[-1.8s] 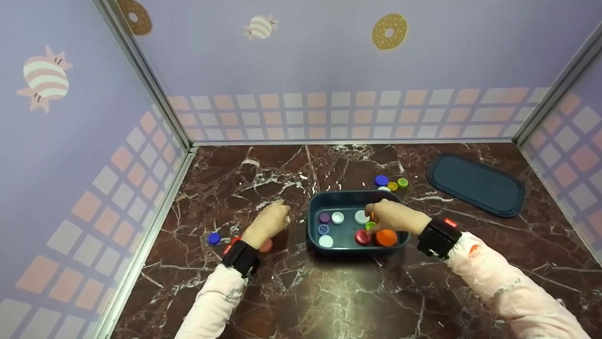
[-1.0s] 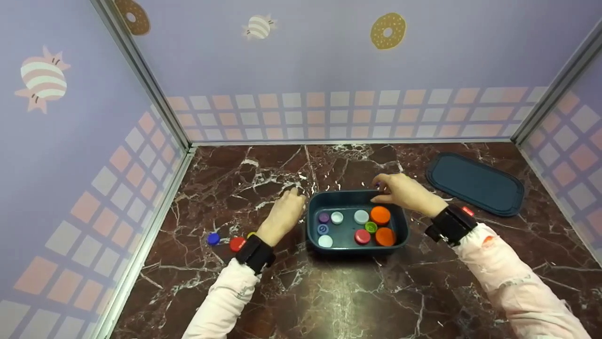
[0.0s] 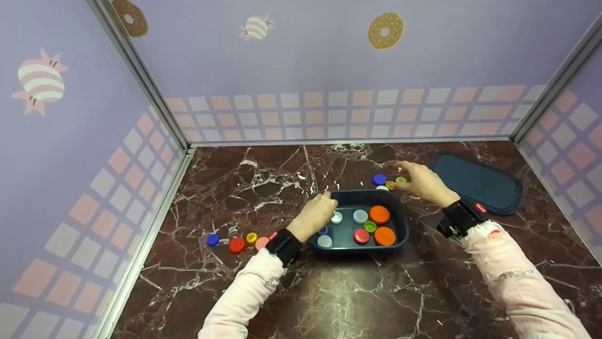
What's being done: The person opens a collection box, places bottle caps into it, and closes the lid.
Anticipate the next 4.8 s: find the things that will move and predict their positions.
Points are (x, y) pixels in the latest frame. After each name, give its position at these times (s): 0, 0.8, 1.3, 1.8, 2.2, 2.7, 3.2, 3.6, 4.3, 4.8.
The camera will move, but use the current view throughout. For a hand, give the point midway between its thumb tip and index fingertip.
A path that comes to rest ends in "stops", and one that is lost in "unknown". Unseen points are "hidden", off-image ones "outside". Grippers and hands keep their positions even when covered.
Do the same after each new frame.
green bottle cap: (401, 180) (401, 180) (401, 180) (401, 180) (401, 180) (401, 180) (400, 182) (399, 184) (401, 187) (407, 191)
left hand: (328, 206) (334, 217) (333, 224) (335, 219) (329, 212) (317, 209) (309, 207) (301, 206) (293, 206) (287, 207)
right hand: (388, 173) (394, 178) (395, 179) (394, 178) (395, 177) (397, 179) (395, 179) (394, 182) (395, 183) (401, 188)

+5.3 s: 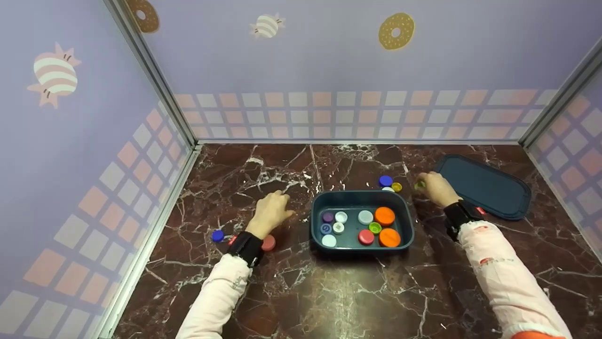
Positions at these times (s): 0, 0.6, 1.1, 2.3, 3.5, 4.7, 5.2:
green bottle cap: (420, 186) (404, 174) (380, 177) (352, 204) (351, 213) stops
left hand: (287, 205) (281, 206) (274, 209) (270, 214) (271, 226) (268, 236) (269, 228)
right hand: (413, 182) (397, 171) (373, 176) (349, 202) (352, 194) (362, 191) (369, 183)

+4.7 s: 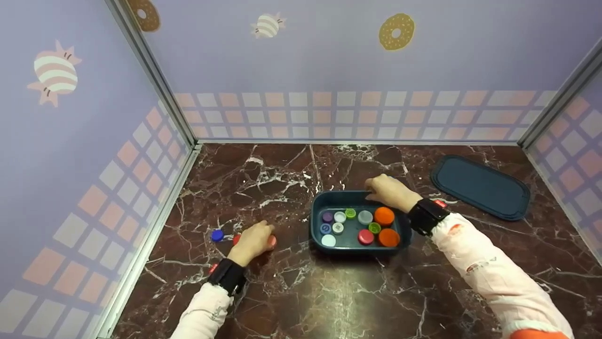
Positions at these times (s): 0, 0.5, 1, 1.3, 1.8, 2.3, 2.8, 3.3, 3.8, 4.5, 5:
pale pink bottle cap: (271, 241) (273, 234) (280, 223) (286, 217) (307, 211) (331, 219) (346, 228) (348, 237) (346, 241) stops
left hand: (267, 236) (269, 227) (276, 217) (280, 211) (302, 204) (326, 212) (341, 224) (343, 231) (344, 231) (331, 224) (312, 211)
right hand: (362, 191) (369, 183) (381, 175) (391, 174) (400, 176) (405, 179) (408, 182) (408, 185) (407, 186) (395, 183) (394, 183)

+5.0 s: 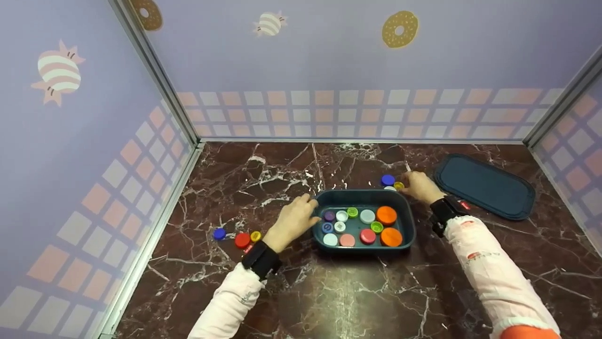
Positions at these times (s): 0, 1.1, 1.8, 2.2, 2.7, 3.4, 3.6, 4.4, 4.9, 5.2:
yellow bottle cap: (399, 186) (399, 186) (400, 188) (406, 188) (413, 174) (390, 174) (379, 182) (360, 206) (354, 221) (352, 227)
left hand: (314, 210) (276, 220) (273, 224) (271, 224) (267, 226) (260, 230) (257, 231) stops
right hand: (396, 182) (392, 183) (393, 186) (400, 187) (408, 173) (383, 173) (372, 182) (353, 208) (352, 212) (355, 206)

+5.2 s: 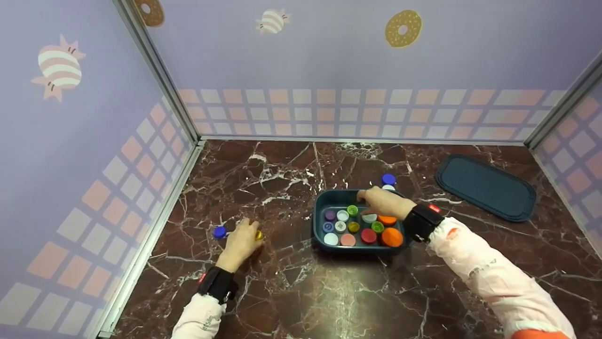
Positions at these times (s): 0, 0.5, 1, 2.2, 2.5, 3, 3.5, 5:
yellow bottle cap: (259, 235) (263, 237) (266, 237) (275, 219) (283, 213) (300, 203) (325, 201) hidden
left hand: (257, 233) (259, 233) (262, 233) (270, 217) (276, 208) (292, 199) (321, 196) (359, 208)
right hand: (357, 205) (359, 202) (362, 201) (375, 185) (383, 179) (401, 178) (410, 181) (397, 179)

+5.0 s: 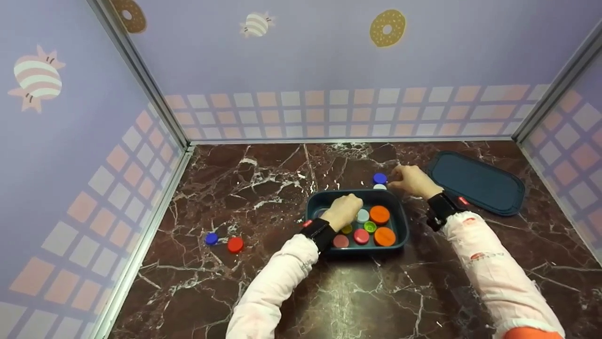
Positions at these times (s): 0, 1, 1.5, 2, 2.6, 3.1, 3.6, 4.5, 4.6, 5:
blue bottle cap: (379, 178) (379, 178) (380, 178) (379, 180) (380, 182) (388, 183) (397, 184) (394, 174) (389, 176) (374, 191)
left hand: (351, 208) (349, 211) (347, 211) (346, 208) (338, 207) (335, 205) (326, 203) (292, 200) (289, 200) (278, 203)
right hand: (387, 178) (382, 177) (374, 175) (372, 178) (372, 181) (383, 181) (392, 181) (387, 173) (382, 174) (367, 190)

